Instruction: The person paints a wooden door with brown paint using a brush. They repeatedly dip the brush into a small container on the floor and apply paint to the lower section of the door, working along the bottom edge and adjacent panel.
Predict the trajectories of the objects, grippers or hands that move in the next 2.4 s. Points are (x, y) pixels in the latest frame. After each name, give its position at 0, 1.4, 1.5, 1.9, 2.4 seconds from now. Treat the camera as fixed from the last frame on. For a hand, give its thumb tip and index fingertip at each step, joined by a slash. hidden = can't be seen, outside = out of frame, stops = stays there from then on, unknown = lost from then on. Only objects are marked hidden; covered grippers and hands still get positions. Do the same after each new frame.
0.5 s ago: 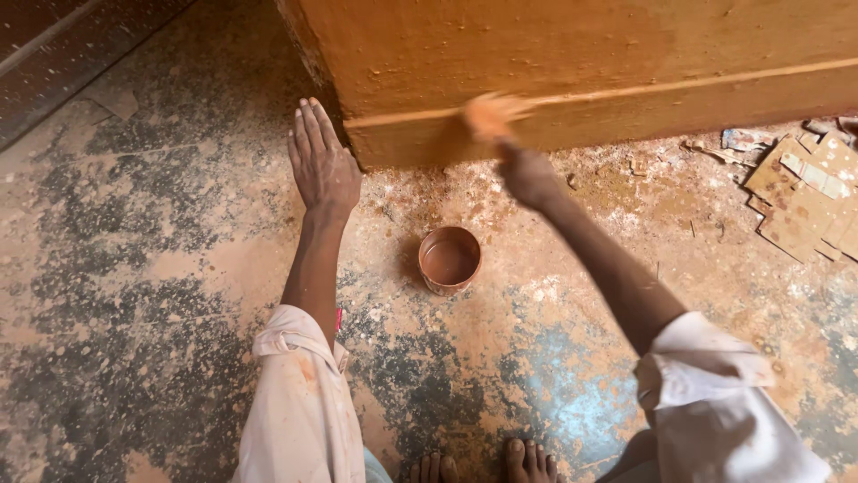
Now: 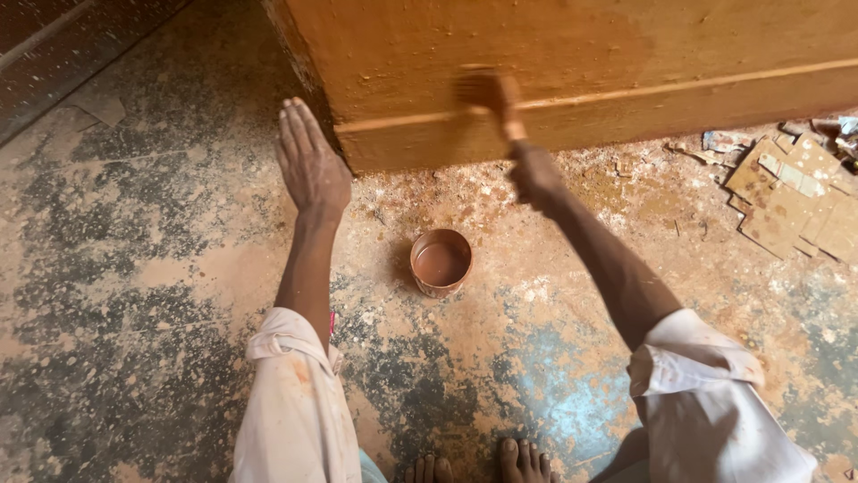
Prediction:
paintbrush with wooden handle: (505, 111) (566, 117) (491, 132) (477, 114) (524, 86)
left hand: (319, 155)/(295, 101) (337, 155)/(309, 101) (336, 155)/(309, 101) (327, 145)/(291, 96) (350, 139)/(318, 85)
right hand: (513, 146)/(507, 162) (564, 138)/(553, 162) (504, 175)/(498, 179) (476, 156)/(471, 163) (498, 116)/(501, 125)

